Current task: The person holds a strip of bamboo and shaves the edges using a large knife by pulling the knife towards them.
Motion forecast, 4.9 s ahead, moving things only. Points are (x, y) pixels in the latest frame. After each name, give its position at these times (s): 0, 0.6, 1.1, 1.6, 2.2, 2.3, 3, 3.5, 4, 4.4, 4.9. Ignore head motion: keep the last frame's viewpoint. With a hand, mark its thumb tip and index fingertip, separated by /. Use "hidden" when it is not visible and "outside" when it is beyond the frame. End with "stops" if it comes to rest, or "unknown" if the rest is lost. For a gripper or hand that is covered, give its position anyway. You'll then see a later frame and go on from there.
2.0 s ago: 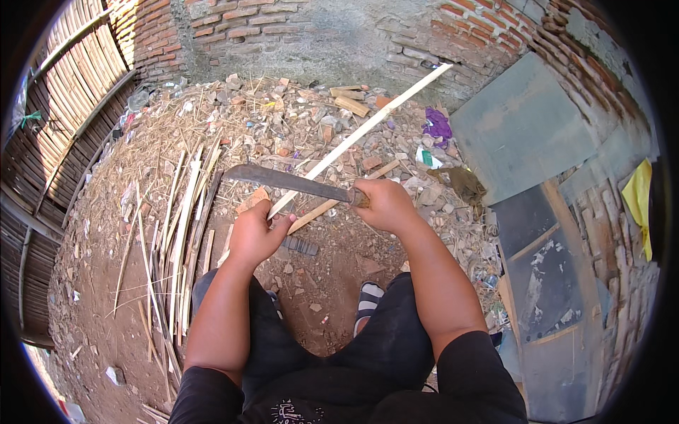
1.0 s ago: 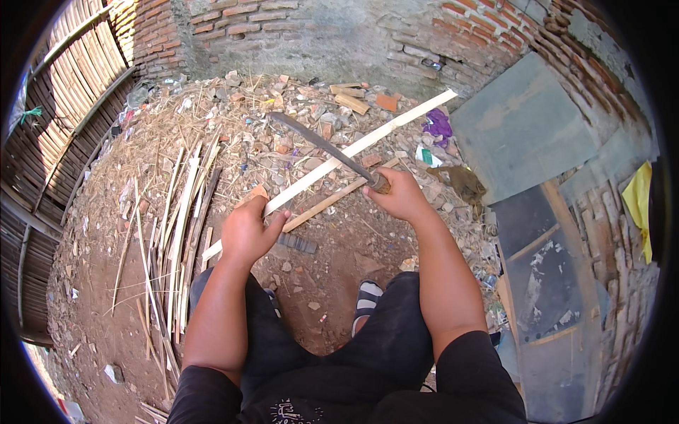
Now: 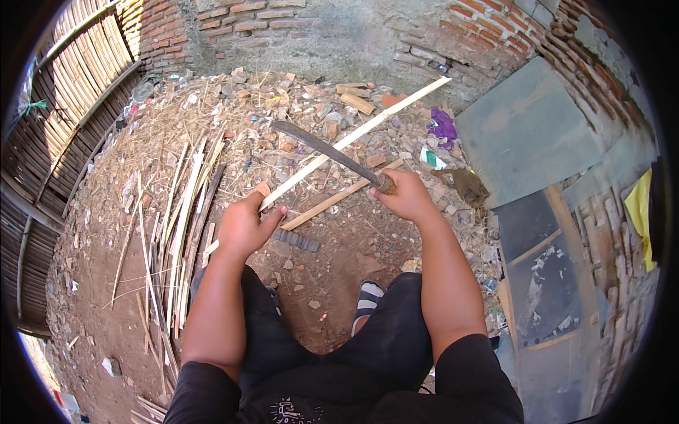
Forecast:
large knife with wooden handle: (335, 155) (374, 129) (358, 134) (308, 187) (319, 169) (357, 139) (370, 132) (369, 134) (325, 161) (305, 176) (345, 143)
long pale bamboo strip: (324, 158) (329, 167) (325, 164) (329, 172) (330, 170) (328, 169) (324, 170) (322, 165) (321, 168) stops
left hand: (285, 209)/(262, 213) (286, 211)/(262, 214) (284, 210)/(261, 213) (286, 219)/(263, 217) (290, 222)/(265, 220) (289, 217)/(265, 217) (283, 213)/(261, 214) stops
right hand: (371, 194)/(376, 179) (389, 178)/(397, 166) (379, 183)/(388, 174) (360, 203)/(365, 191) (363, 200)/(367, 185) (379, 188)/(383, 177) (385, 183)/(392, 173) (386, 182)/(394, 175) (365, 202)/(372, 191) (353, 205)/(358, 191) (373, 191)/(380, 180)

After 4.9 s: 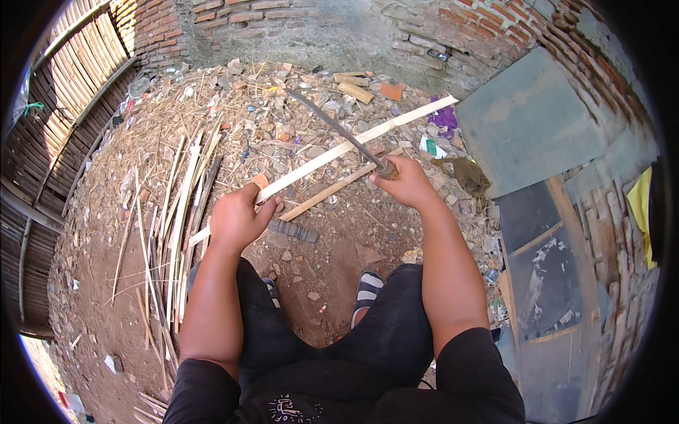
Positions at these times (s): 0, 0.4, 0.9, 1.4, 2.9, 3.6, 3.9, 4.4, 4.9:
large knife with wooden handle: (343, 131) (361, 124) (292, 194) (341, 133) (322, 141) (317, 149) (329, 141) (310, 153) (363, 115)
right hand: (371, 181)/(378, 170) (380, 175)/(388, 166) (349, 204)/(354, 192) (375, 176)/(382, 165) (367, 180)/(371, 167) (364, 184)/(370, 173) (371, 181)/(373, 169) (358, 186)/(362, 172) (385, 166)/(392, 154)

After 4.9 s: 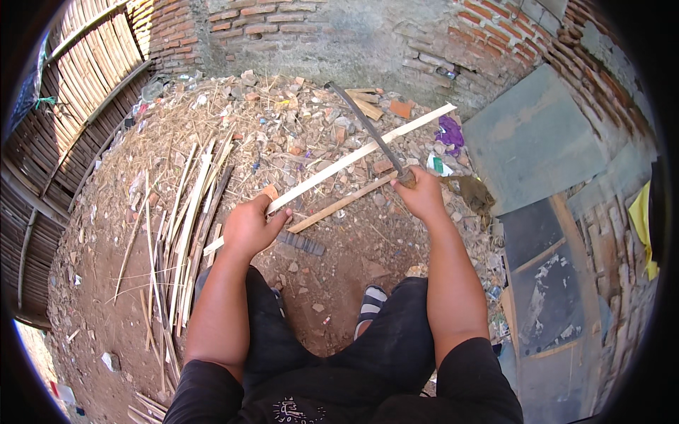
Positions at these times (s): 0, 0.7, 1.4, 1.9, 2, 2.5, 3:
large knife with wooden handle: (373, 132) (376, 137) (377, 139) (363, 144) (381, 135) (343, 158) (311, 186)
right hand: (393, 183)/(400, 171) (392, 186)/(400, 173) (395, 189)/(404, 176) (385, 192)/(393, 176) (395, 182)/(405, 168) (376, 199)/(381, 183) (355, 216)/(360, 196)

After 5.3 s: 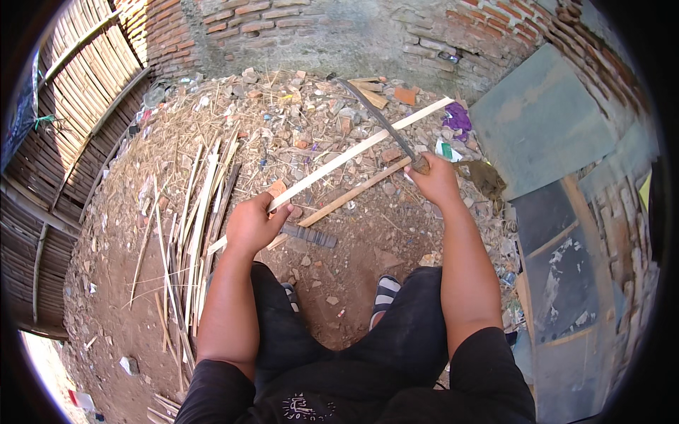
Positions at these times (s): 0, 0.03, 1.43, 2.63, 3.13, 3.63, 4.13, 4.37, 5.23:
large knife with wooden handle: (386, 124) (385, 123) (371, 115) (328, 121) (375, 94) (397, 82) (312, 169) (345, 141) (340, 150)
long pale bamboo strip: (331, 166) (331, 167) (336, 181) (356, 146) (359, 149) (342, 156) (320, 153) (315, 160) (324, 160)
left hand: (292, 209)/(269, 213) (293, 209)/(268, 215) (296, 219)/(272, 219) (324, 236)/(312, 212) (324, 230)/(312, 212) (290, 202)/(284, 191) (280, 202)/(269, 197) (287, 200)/(264, 207) (296, 204)/(269, 211)
right hand: (401, 172)/(410, 160) (404, 169)/(414, 158) (374, 176)/(378, 167) (336, 194)/(338, 173) (347, 182)/(346, 160) (368, 166)/(370, 149) (360, 195)/(365, 173) (378, 180)/(386, 163) (381, 193)/(383, 177)

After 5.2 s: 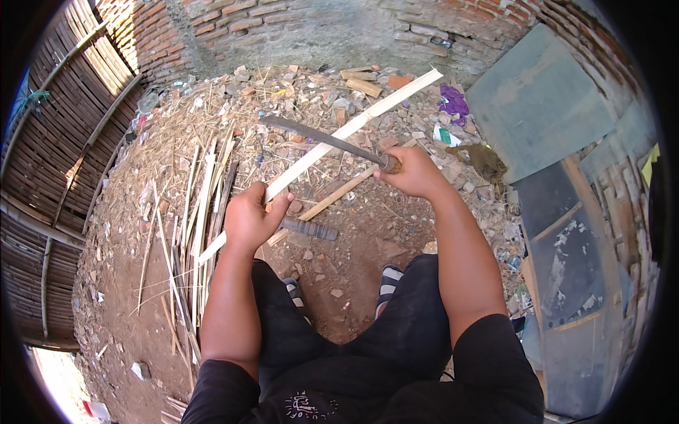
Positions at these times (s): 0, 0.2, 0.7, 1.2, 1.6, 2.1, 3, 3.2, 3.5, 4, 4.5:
large knife with wooden handle: (333, 141) (327, 141) (350, 132) (426, 120) (310, 171) (354, 120) (310, 177) (369, 114) (306, 181) (336, 142) (364, 121)
long pale bamboo strip: (317, 153) (316, 153) (319, 166) (307, 167) (318, 162) (315, 152) (316, 162) (310, 157) (316, 161) (315, 156) (312, 156)
left hand: (291, 199)/(266, 207) (291, 199)/(265, 208) (294, 204)/(266, 209) (277, 204)/(254, 209) (294, 208)/(268, 213) (289, 202)/(264, 208) (293, 210)/(269, 212) (287, 205)/(264, 210) stops
right hand: (378, 182)/(379, 165) (375, 177)/(377, 160) (386, 166)/(392, 157) (415, 145)/(424, 143) (365, 192)/(367, 173) (384, 167)/(389, 150) (364, 191)/(365, 172) (390, 164)/(396, 148) (361, 196)/(363, 180) (381, 177)/(382, 162) (395, 162)/(402, 148)

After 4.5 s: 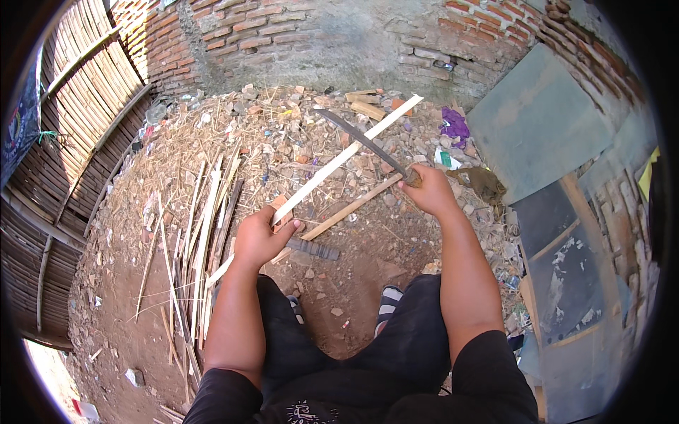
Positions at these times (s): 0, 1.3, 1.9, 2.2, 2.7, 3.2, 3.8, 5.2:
large knife with wooden handle: (370, 145) (360, 148) (326, 187) (365, 144) (344, 160) (314, 200) (323, 179) (316, 196)
long pale bamboo strip: (319, 177) (319, 177) (320, 179) (321, 181) (319, 185) (324, 188) (323, 185) (327, 189)
right hand: (399, 185)/(406, 172) (393, 186)/(399, 172) (375, 205)/(377, 189) (396, 184)/(402, 169) (386, 196)/(389, 182) (365, 215)/(362, 200) (372, 207)/(375, 194) (369, 215)/(371, 200)

